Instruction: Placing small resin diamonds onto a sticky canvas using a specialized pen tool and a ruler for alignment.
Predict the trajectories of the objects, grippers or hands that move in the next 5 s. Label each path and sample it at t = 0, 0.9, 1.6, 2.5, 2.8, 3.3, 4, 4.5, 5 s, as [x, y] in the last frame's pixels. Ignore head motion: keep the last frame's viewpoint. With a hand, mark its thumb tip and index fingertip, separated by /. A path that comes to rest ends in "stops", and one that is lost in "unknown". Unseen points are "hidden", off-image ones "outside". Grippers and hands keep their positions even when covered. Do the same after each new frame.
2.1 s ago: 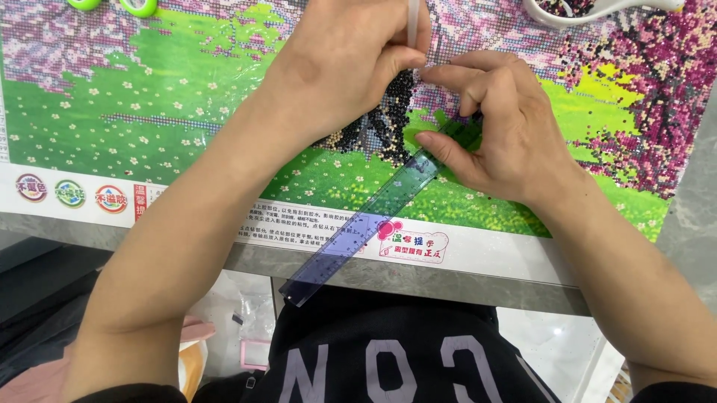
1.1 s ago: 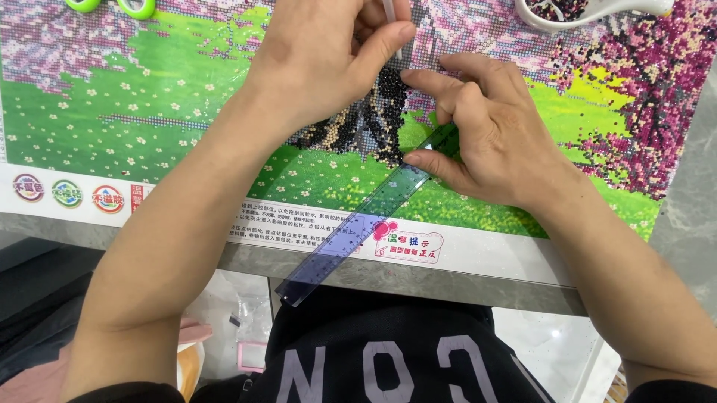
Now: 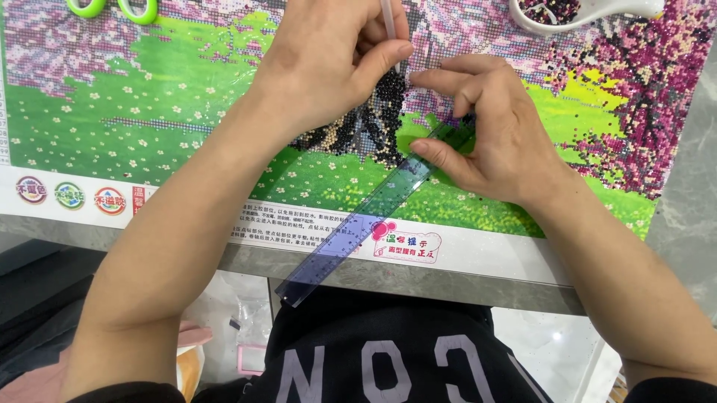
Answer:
translucent white diamond pen: [389, 20] [400, 23] [394, 50] [455, 142] [451, 148] [404, 56] [403, 56] [402, 56] [394, 50]
transparent blue ruler: [383, 201] [383, 201] [383, 201] [383, 201] [382, 200] [398, 180] [393, 183] [394, 187] [400, 180]
small dark wax lump: hidden hidden [476, 136] [523, 79] hidden hidden hidden hidden hidden
left hand: [409, 46]/[401, 40] [447, 54]/[441, 51] [469, 110]/[459, 107] [449, 177]/[444, 174] [436, 177]/[432, 174] [454, 121]/[437, 119] [451, 116]/[435, 113] [451, 116]/[434, 111] [444, 92]/[433, 90]
right hand: [412, 146]/[459, 113] [527, 65]/[497, 48] [462, 151]/[483, 125] [533, 69]/[501, 79] [468, 116]/[452, 115] [436, 190]/[444, 185] [443, 198]/[457, 196] [439, 205]/[464, 213] [501, 164]/[518, 139]

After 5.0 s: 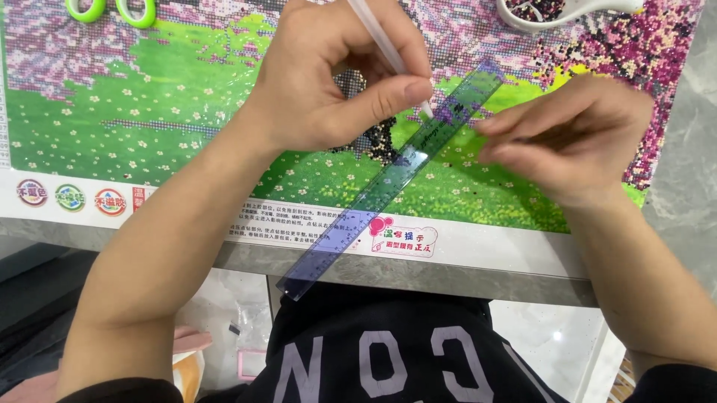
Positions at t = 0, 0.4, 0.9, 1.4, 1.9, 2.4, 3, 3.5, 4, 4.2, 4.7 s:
translucent white diamond pen: [383, 45] [384, 43] [388, 65] [386, 80] [391, 80] [394, 81] [393, 79] [381, 108] [389, 124] [391, 126] [413, 142]
small dark wax lump: hidden [550, 134] [550, 157] [544, 169] [541, 174] [545, 170] [543, 171] [498, 191] [505, 192] [504, 193] hidden
left hand: [432, 84]/[422, 83] [430, 76]/[419, 77] [448, 115]/[437, 107] [458, 153]/[452, 145] [460, 147]/[453, 143] [459, 145]/[450, 139] [454, 140]/[445, 132] [469, 169]/[465, 152] [474, 181]/[468, 164] [474, 184]/[470, 165] [462, 205]/[458, 178]
right hand: [490, 155]/[507, 131] [527, 154]/[560, 122] [525, 185]/[556, 146] [520, 195]/[550, 161] [520, 200]/[543, 166] [520, 196]/[546, 164] [520, 200]/[543, 165] [490, 227]/[497, 181] [496, 228]/[509, 183] [493, 230]/[508, 184] [487, 217]/[487, 200]

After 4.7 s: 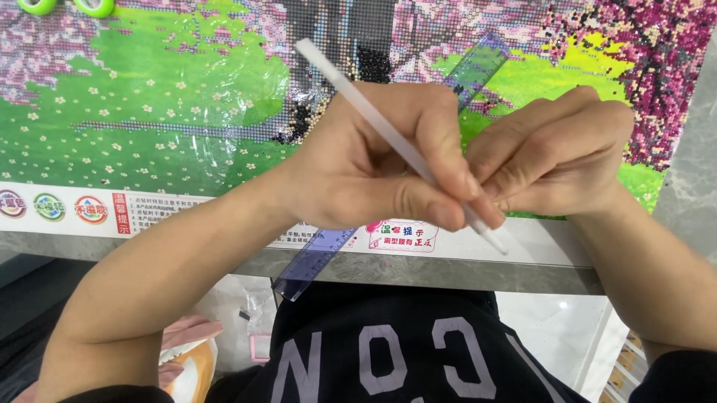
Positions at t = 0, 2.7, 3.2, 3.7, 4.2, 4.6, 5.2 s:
translucent white diamond pen: [400, 146] [487, 25] [413, 4] [428, 29] [434, 39] [441, 45] [435, 108]
left hand: [459, 217]/[453, 185] [481, 83]/[506, 72] [454, 38]/[452, 34] [456, 49]/[454, 50] [452, 61]/[456, 59] [454, 71]/[463, 71] [457, 94]/[473, 104]
right hand: [489, 217]/[488, 198] [642, 68]/[646, 60] [525, 169]/[496, 133] [510, 145]/[538, 142] [507, 147]/[539, 142] [508, 139]/[532, 140] [511, 145]/[537, 146]

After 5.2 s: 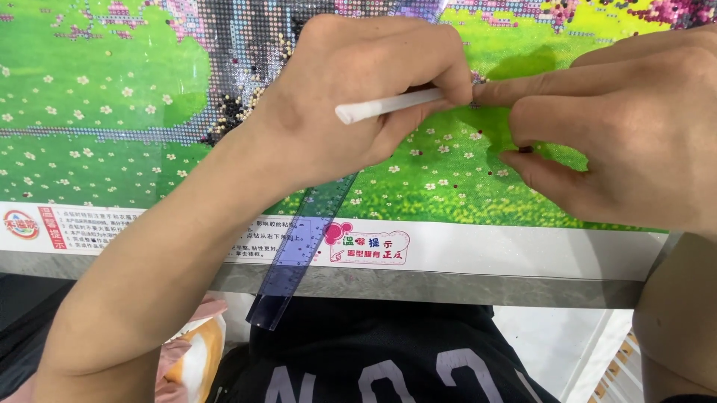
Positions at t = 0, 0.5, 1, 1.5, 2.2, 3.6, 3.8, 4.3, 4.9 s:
translucent white diamond pen: [398, 103] [388, 101] [397, 105] [398, 104] [128, 37] outside outside outside outside
small dark wax lump: [525, 149] [535, 150] [546, 153] [545, 154] hidden hidden hidden hidden hidden
left hand: [427, 82]/[444, 99] [431, 81]/[443, 100] [431, 85]/[447, 101] [441, 77]/[451, 92] [232, 60]/[236, 43] [254, 14]/outside [258, 7]/outside [258, 14]/[255, 2] [259, 4]/outside
right hand: [504, 141]/[536, 144] [505, 148]/[552, 150] [518, 156]/[565, 153] [517, 157]/[562, 157] [457, 170]/[482, 147] [349, 174]/[370, 153] stops

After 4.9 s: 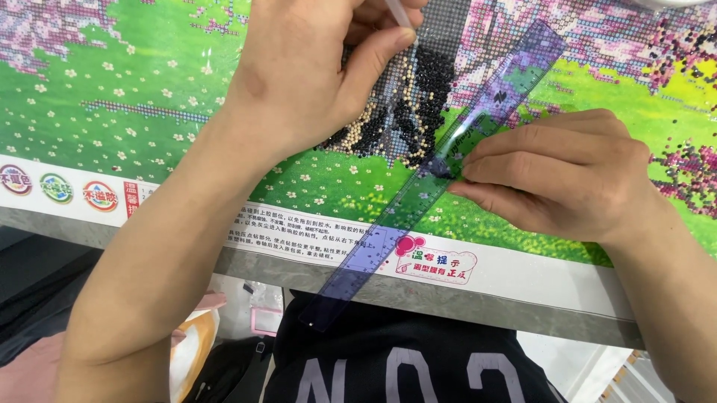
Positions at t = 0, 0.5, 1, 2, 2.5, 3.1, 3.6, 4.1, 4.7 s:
translucent white diamond pen: [400, 15] [401, 15] [408, 20] [626, 97] [558, 136] [526, 160] [552, 138] [563, 142] [423, 110]
small dark wax lump: hidden hidden hidden hidden [682, 120] [651, 103] [661, 93] hidden hidden
left hand: [407, 29]/[408, 16] [410, 23]/[412, 17] [414, 33]/[417, 17] [634, 194]/[660, 188] [487, 185]/[545, 173] [485, 171]/[509, 174] [568, 243]/[577, 181] [588, 256]/[597, 166] [614, 215]/[602, 156]
right hand: [447, 190]/[474, 174] [446, 188]/[473, 173] [446, 188]/[472, 173] [552, 236]/[560, 181] [713, 138]/[668, 107] [684, 118]/[640, 92] [681, 107]/[632, 78] [633, 125]/[627, 102] [600, 204]/[644, 186]

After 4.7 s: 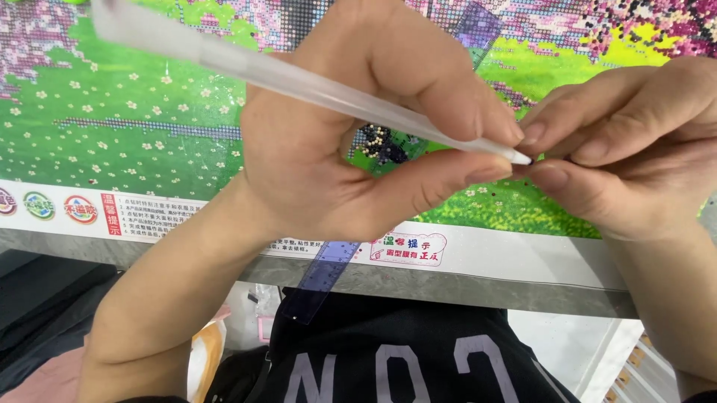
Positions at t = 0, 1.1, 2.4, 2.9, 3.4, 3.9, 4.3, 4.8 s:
translucent white diamond pen: [325, 92] [342, 63] [410, 63] [413, 63] [452, 102] [468, 113] [461, 99] [459, 93]
left hand: [507, 172]/[483, 118] [492, 123]/[464, 93] [471, 80]/[459, 79] [473, 91]/[461, 89] [454, 138]/[454, 125] [462, 148]/[473, 139] stops
right hand: [545, 174]/[578, 151] [561, 146]/[613, 123] [478, 167]/[503, 166] [485, 173]/[519, 180] [476, 173]/[517, 179] [480, 154]/[525, 178] [477, 169]/[501, 176] [470, 161]/[506, 183]

